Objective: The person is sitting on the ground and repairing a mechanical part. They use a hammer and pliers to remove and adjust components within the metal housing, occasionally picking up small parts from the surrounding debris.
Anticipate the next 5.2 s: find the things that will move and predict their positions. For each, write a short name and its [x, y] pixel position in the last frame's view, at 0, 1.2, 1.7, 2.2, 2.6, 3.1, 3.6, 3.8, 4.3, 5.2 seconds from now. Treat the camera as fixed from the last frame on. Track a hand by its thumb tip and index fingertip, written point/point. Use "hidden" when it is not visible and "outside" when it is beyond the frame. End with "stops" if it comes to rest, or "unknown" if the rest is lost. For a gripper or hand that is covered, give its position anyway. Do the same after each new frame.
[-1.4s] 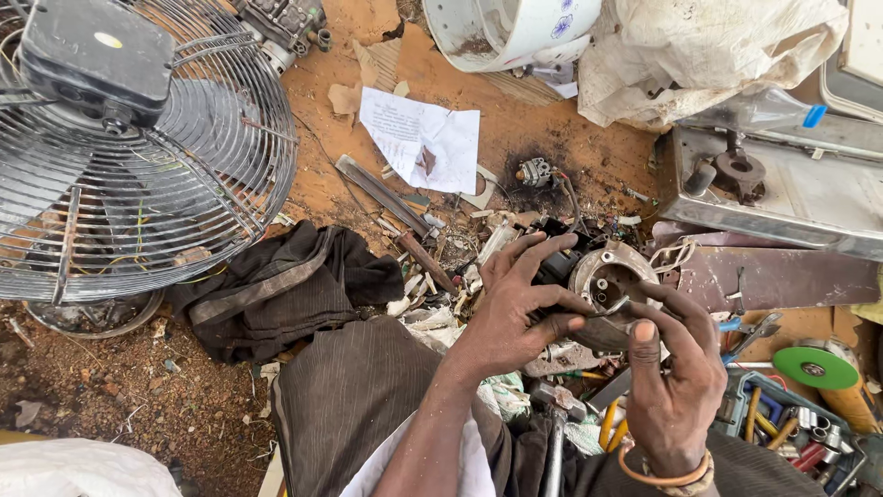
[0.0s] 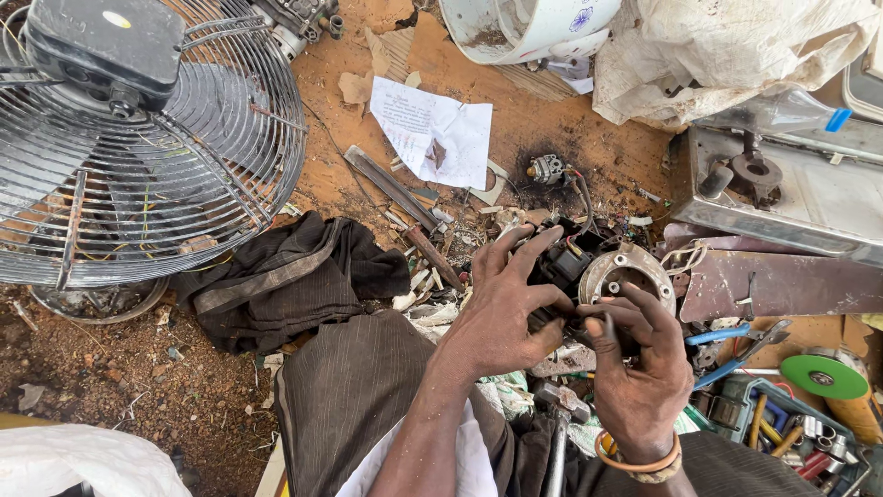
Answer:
small metal engine with round housing: [596, 283] [593, 289] [580, 300] [595, 290] [597, 290] [578, 301] [533, 309] [532, 316] [536, 297] [617, 345]
L-shaped metal hex key: [586, 318] [581, 324] hidden hidden hidden hidden hidden hidden hidden [677, 394]
left hand: [550, 335]/[563, 315] [596, 355]/[586, 327] [513, 261]/[513, 242] [565, 280]/[547, 232] [547, 272]/[532, 245] [532, 248]/[506, 220] [482, 229]/[472, 221] [476, 228]/[474, 229] [444, 238]/[444, 230] [592, 310]/[568, 270]
right hand: [592, 322]/[631, 287] [606, 340]/[608, 335] [515, 402]/[518, 374] [704, 387]/[724, 361] [721, 339]/[711, 318] [645, 316]/[656, 297] [582, 348]/[611, 312] [564, 379]/[635, 345] [600, 338]/[592, 331] [696, 423]/[718, 410]

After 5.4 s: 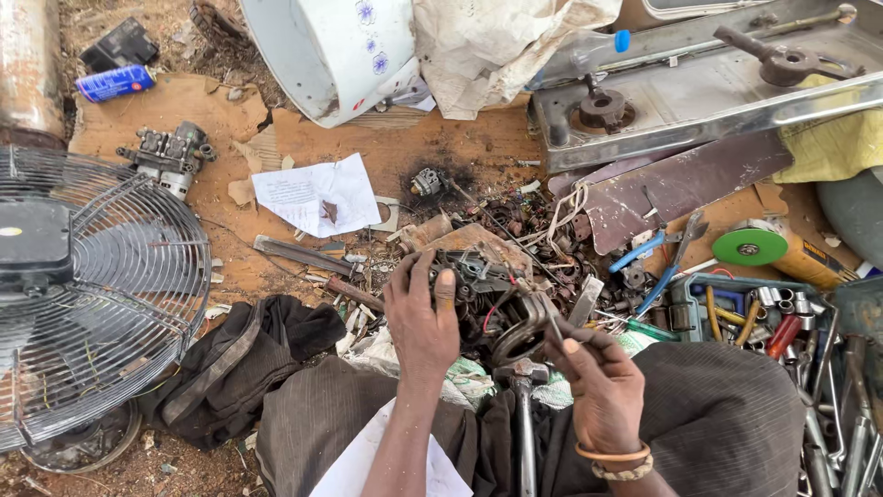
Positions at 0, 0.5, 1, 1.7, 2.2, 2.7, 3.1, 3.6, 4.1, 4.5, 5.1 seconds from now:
left hand: [445, 272]/[429, 253] [450, 275]/[433, 255] [448, 276]/[433, 256] [448, 274]/[435, 255] [450, 275]/[435, 256] [452, 275]/[438, 255] [449, 277]/[437, 256] [447, 279]/[432, 255] [552, 343]/[563, 320] [526, 327]/[541, 310] [484, 318]/[484, 301]
right hand: [574, 345]/[575, 332] [557, 337]/[547, 330] [550, 343]/[540, 334] [562, 336]/[561, 330] [575, 327]/[555, 329] [561, 331]/[554, 341] [560, 328]/[548, 338] [563, 382]/[560, 367] [570, 388]/[571, 371] [832, 336]/[833, 337] [787, 406]/[805, 399]

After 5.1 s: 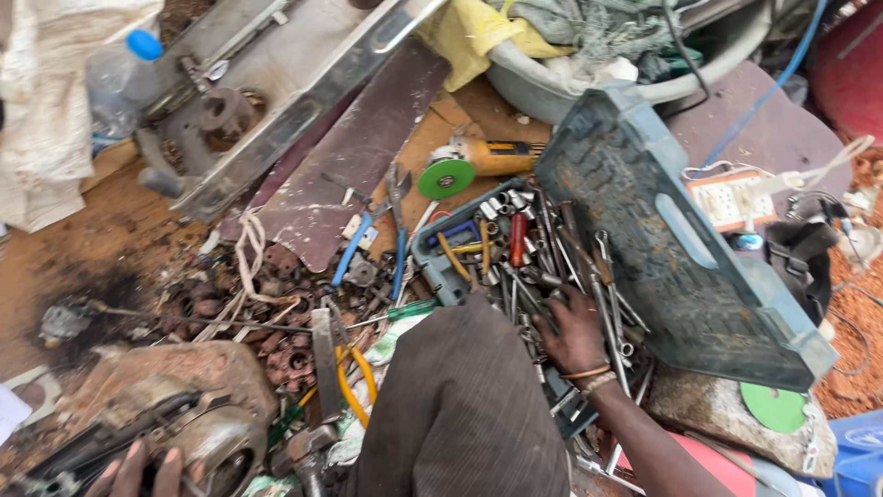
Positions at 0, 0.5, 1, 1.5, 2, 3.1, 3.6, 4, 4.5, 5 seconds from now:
small metal engine with round housing: [159, 445] [161, 436] [165, 436] [120, 479] [94, 489] [109, 469] [79, 484] [103, 463] [107, 475] outside
left hand: [201, 451]/[179, 443] [188, 436]/[177, 432] [178, 442]/[175, 446] [210, 449]/[183, 440] [226, 464]/[180, 436] [218, 445]/[200, 423] [124, 489]/[119, 448] [166, 459]/[153, 430] [221, 435]/[195, 417] [196, 458]/[166, 437]
right hand: [533, 311]/[545, 293] [592, 313]/[598, 308] [572, 351]/[587, 324] [560, 303]/[583, 287] [293, 455]/[259, 434] [249, 389]/[237, 356] [206, 391]/[194, 385] [191, 389]/[183, 375] [471, 249]/[488, 243] [289, 417]/[284, 470]

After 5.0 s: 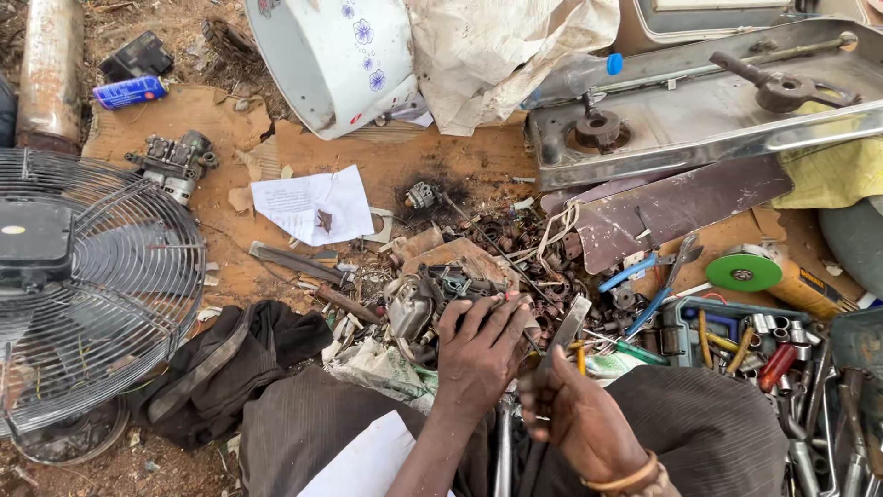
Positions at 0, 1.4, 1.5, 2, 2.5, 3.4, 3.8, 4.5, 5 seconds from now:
L-shaped metal hex key: [533, 341] [526, 331] [525, 331] [526, 336] [520, 324] [523, 322] [518, 322] [529, 328] [527, 328]
left hand: [524, 332]/[522, 305] [492, 330]/[493, 294] [482, 323]/[482, 297] [415, 295]/[400, 266] stops
right hand: [571, 355]/[543, 388] [548, 363]/[548, 339] [551, 365]/[550, 332] [546, 334]/[544, 330] [529, 341]/[539, 324] [525, 340]/[534, 341] [518, 338]/[535, 346] [544, 337]/[542, 349] [534, 339]/[544, 350]

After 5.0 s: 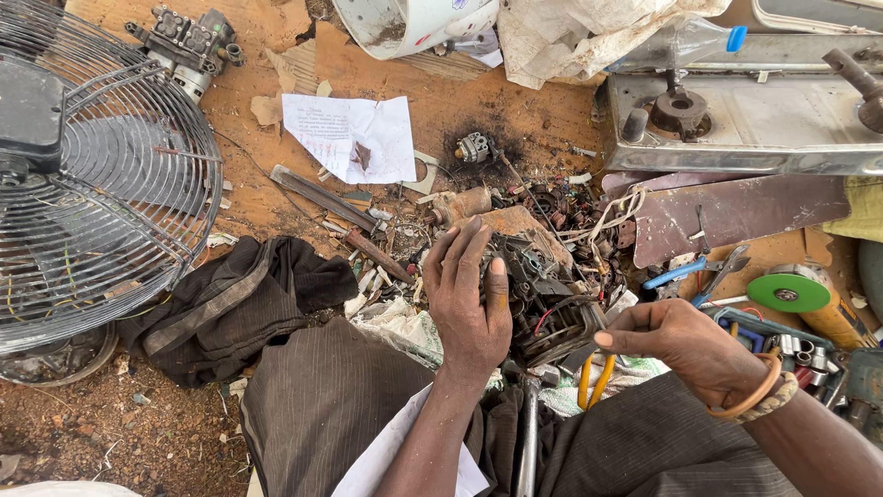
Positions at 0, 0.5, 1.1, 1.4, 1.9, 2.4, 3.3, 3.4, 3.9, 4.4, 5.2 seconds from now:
L-shaped metal hex key: [602, 326] [608, 325] [612, 351] [616, 354] [603, 324] [597, 319] [610, 345] [610, 347] [615, 350] [607, 334] [607, 333]

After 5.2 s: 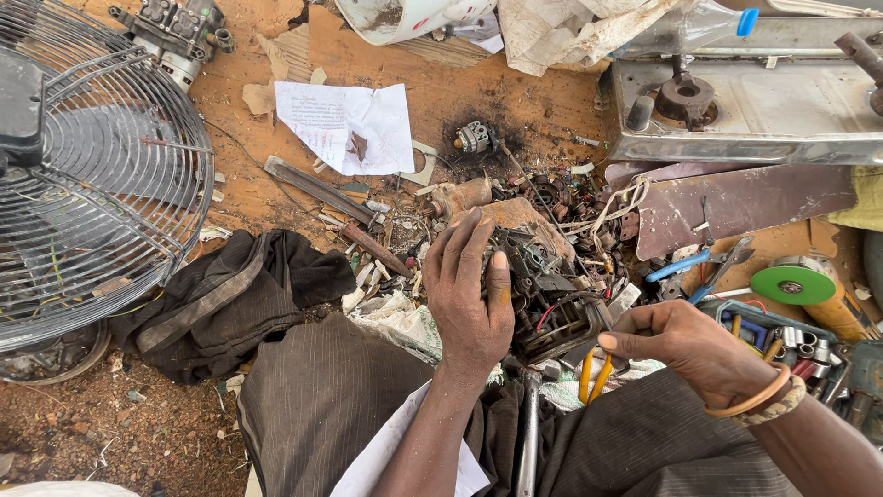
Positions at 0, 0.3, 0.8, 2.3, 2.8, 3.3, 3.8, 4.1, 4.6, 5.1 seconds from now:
small metal engine with round housing: [538, 287] [538, 288] [539, 287] [539, 287] [539, 288] [515, 288] [520, 296] stops
L-shaped metal hex key: [610, 329] [615, 342] [606, 322] [613, 342] [594, 328] [611, 358] [629, 392] [655, 418] [689, 434] hidden
left hand: [499, 259]/[488, 226] [499, 258]/[488, 225] [500, 258]/[490, 225] [500, 258]/[489, 226] [499, 259]/[488, 227] [598, 342]/[632, 303] [645, 397]/[657, 358] [668, 431]/[682, 403] [696, 450]/[717, 429] [649, 397]/[656, 381]
right hand: [602, 340]/[609, 352] [611, 331]/[607, 351] [604, 339]/[605, 349] [609, 337]/[610, 344] [594, 342]/[594, 346] [615, 355]/[601, 346] [621, 399]/[610, 389] [647, 427]/[630, 412] [675, 442]/[676, 421] [666, 394]/[659, 385]

